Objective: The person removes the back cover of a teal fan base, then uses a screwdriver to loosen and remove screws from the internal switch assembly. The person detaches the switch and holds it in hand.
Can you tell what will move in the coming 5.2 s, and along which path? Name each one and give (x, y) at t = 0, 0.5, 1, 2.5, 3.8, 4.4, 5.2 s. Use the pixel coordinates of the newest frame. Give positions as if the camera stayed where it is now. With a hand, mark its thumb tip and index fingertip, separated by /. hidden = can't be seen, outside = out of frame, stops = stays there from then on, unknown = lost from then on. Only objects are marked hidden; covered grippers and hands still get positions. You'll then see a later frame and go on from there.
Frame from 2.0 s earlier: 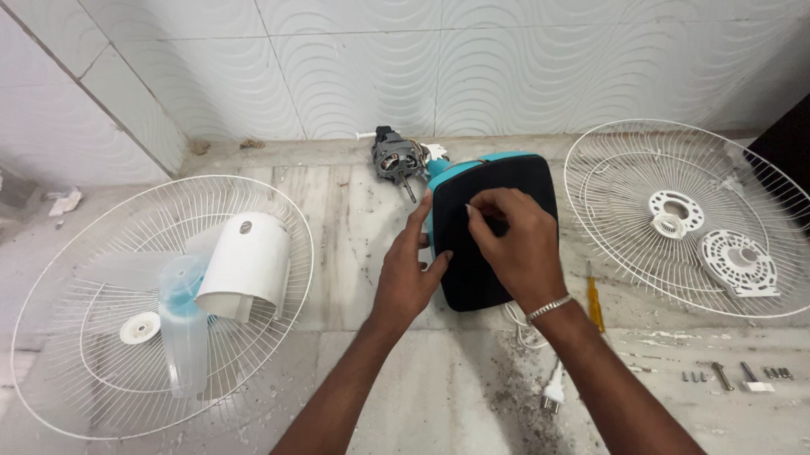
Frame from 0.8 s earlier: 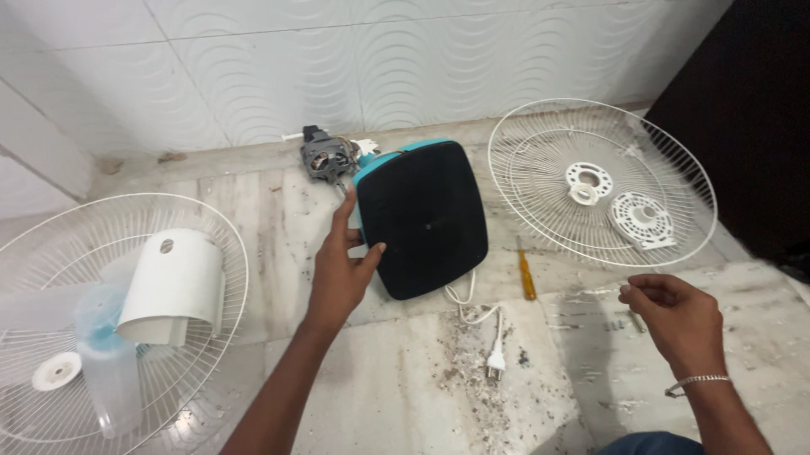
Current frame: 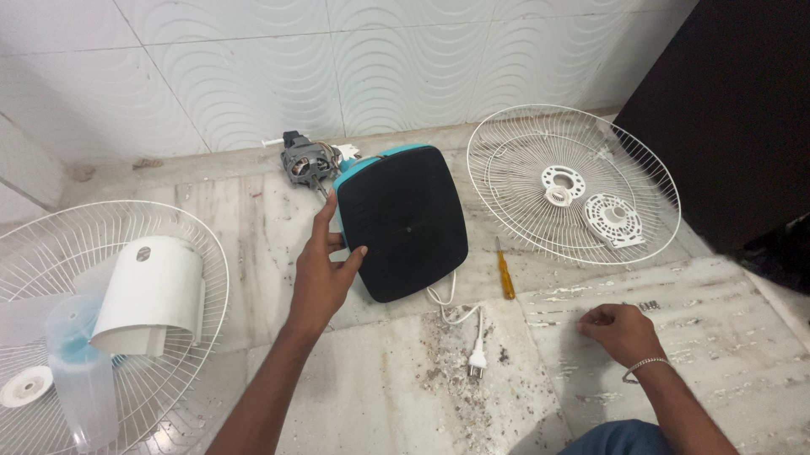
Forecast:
black vented base cover: (402, 225) (404, 224) (403, 221) (395, 225) (375, 224) (380, 228) (409, 225)
teal fan base with motor: (362, 168) (365, 164) (359, 155) (376, 136) (332, 122) (361, 193) (361, 193)
left hand: (363, 248)/(328, 191) (363, 247)/(328, 190) (363, 245)/(327, 187) (373, 294)/(323, 240) (335, 254)/(311, 237) (335, 253)/(314, 238) (351, 251)/(340, 237)
right hand: (581, 329)/(588, 324) (580, 325)/(588, 320) (557, 288)/(569, 291) (445, 253)/(458, 228) (425, 261)/(439, 249) (428, 261)/(446, 228) (470, 219)/(476, 198)

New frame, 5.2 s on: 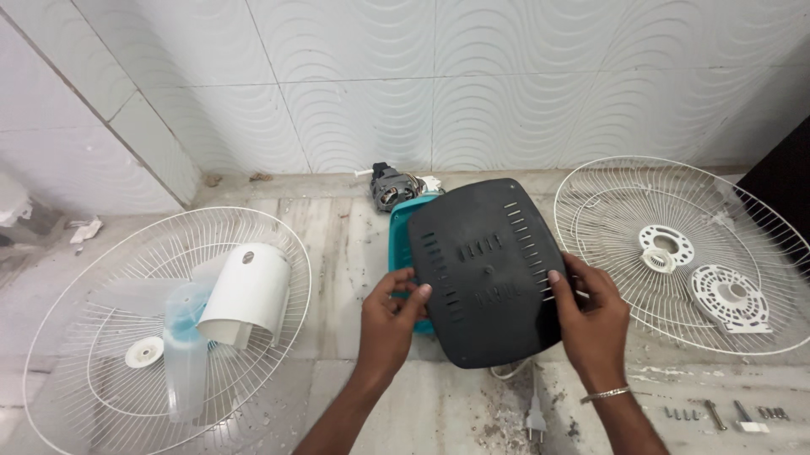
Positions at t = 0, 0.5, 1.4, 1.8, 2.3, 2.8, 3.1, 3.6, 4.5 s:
black vented base cover: (487, 272) (556, 260) (530, 293) (527, 287) (544, 284) (674, 244) (679, 213) (681, 202) (662, 209)
teal fan base with motor: (402, 246) (402, 246) (402, 246) (402, 246) (402, 246) (466, 256) stops
left hand: (426, 288)/(417, 271) (433, 270)/(445, 266) (442, 283)/(460, 273) (415, 259)/(443, 258) (421, 261)/(419, 242) (436, 280)/(398, 227) (442, 286)/(399, 231) (443, 284)/(402, 229) (447, 290)/(399, 228)
right hand: (553, 275)/(563, 254) (623, 280)/(629, 260) (638, 314)/(639, 293) (625, 309)/(614, 295) (644, 305)/(635, 288) (769, 297)/(760, 288) (723, 273)/(718, 270) (683, 231)/(686, 235) (742, 223)/(747, 226)

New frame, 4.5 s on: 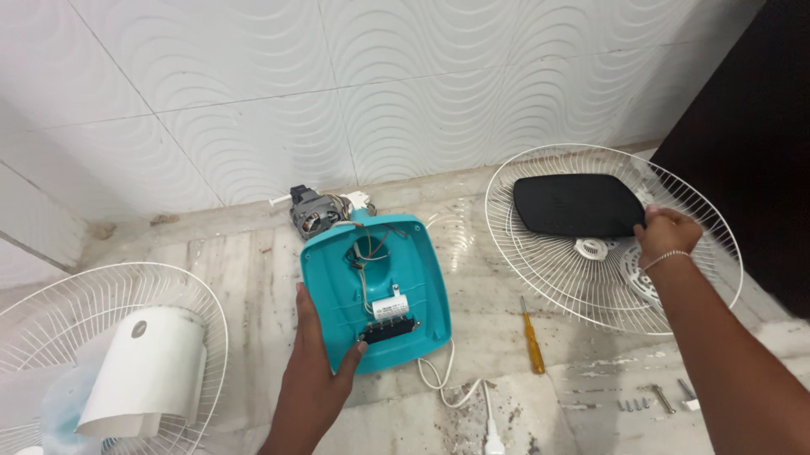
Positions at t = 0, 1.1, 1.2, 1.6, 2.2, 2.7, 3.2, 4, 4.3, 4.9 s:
yellow screwdriver: (532, 340) (532, 340) (532, 340) (532, 340) (532, 340) (531, 347) (513, 326) (456, 339) (454, 337) (450, 337)
white plastic ring nut: (591, 248) (592, 269) (592, 269) (595, 275) stops
left hand: (361, 342)/(297, 281) (360, 343)/(297, 284) (359, 344)/(296, 284) (355, 338)/(295, 285) (308, 332)/(263, 292) (299, 330)/(267, 299) (291, 337)/(246, 299) (300, 339)/(244, 311) (291, 336)/(238, 311) (290, 347)/(248, 321)
right hand: (652, 210)/(656, 211) (596, 284)/(589, 264) (591, 282)/(584, 259) (531, 315)/(531, 282) (513, 324)/(504, 300) (524, 341)/(540, 319) (512, 346)/(520, 324) (457, 364)/(457, 339) (458, 365)/(458, 339) (451, 364)/(451, 338)

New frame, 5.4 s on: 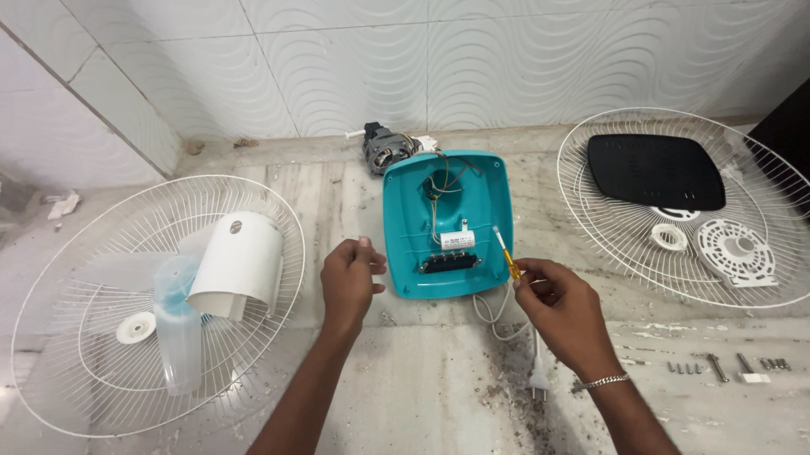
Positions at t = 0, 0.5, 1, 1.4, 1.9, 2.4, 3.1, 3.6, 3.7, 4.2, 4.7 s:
teal fan base with motor: (448, 224) (448, 224) (448, 224) (448, 224) (449, 224) (462, 226) (470, 229) stops
yellow screwdriver: (511, 265) (515, 273) (516, 270) (513, 273) (507, 286) (491, 304) (481, 285) (468, 286) (472, 289) (512, 299) (484, 301)
left hand: (364, 239)/(378, 255) (371, 238)/(373, 277) (373, 254)/(371, 259) (377, 252)/(373, 266) (417, 264)/(394, 244) (405, 262)/(401, 235) (405, 253)/(405, 231) (411, 267)/(401, 236) (409, 267)/(404, 238) (410, 263)/(402, 252) (417, 275)/(409, 256)
right hand: (519, 287)/(516, 266) (523, 278)/(517, 268) (524, 276)/(520, 267) (520, 280)/(515, 272) (500, 283)/(501, 277) (481, 310)/(486, 290) (473, 289)/(474, 275) (466, 293)/(469, 280) (469, 294)/(474, 286) (515, 306)/(517, 297) (487, 311)/(490, 299)

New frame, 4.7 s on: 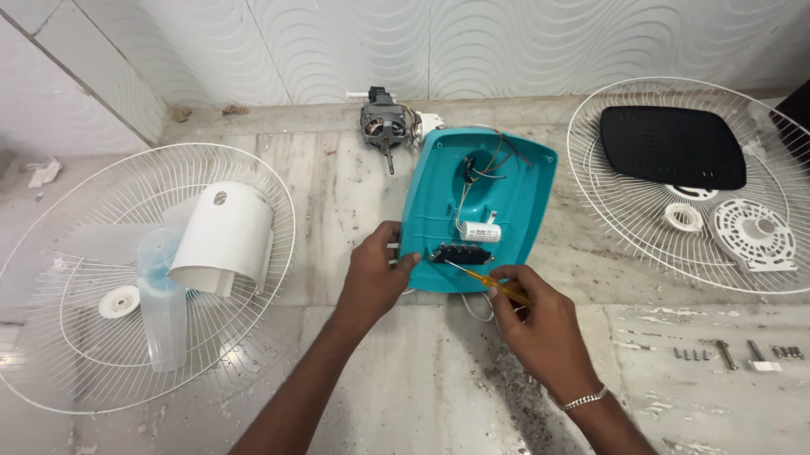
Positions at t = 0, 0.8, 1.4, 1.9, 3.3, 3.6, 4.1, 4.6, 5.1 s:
yellow screwdriver: (491, 282) (477, 284) (478, 286) (476, 278) (458, 266) (483, 266) (474, 276) (474, 276) (460, 269)
left hand: (419, 254)/(410, 233) (419, 253)/(412, 220) (419, 236)/(412, 231) (421, 239)/(412, 220) (414, 255)/(406, 216) stops
right hand: (492, 293)/(495, 280) (473, 292)/(474, 275) (471, 294)/(472, 279) (476, 289)/(484, 268) (473, 287)/(472, 265) (480, 274)/(485, 262) (465, 278)/(472, 277) (465, 277)/(474, 275) (459, 281)/(465, 274)

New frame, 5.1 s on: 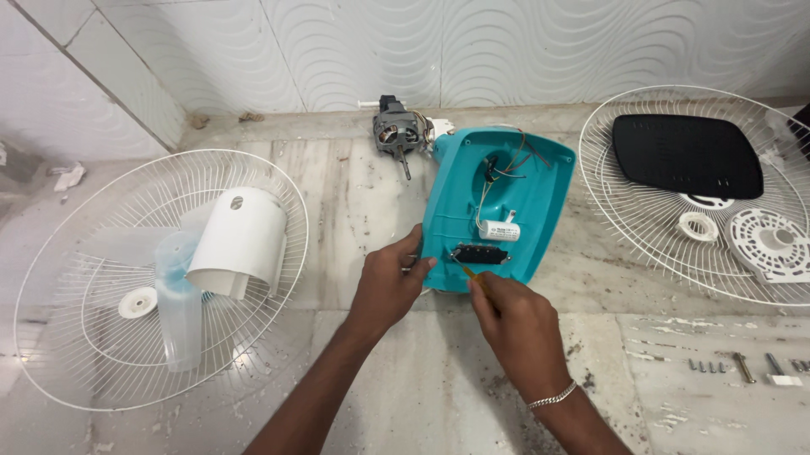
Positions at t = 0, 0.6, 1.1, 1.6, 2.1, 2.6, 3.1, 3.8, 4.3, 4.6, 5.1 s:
teal fan base with motor: (495, 210) (491, 209) (492, 210) (495, 210) (493, 212) (491, 208) (479, 208) stops
yellow screwdriver: (473, 276) (503, 265) (487, 281) (485, 280) (486, 281) (472, 272) (471, 273) (487, 276) stops
right hand: (472, 287)/(478, 281) (499, 275)/(503, 258) (482, 281)/(489, 284) (483, 278)/(481, 294) (485, 277)/(482, 301) (472, 279)/(481, 279) (475, 288)/(480, 264) (480, 275)/(483, 274) (480, 280)/(482, 273) stops

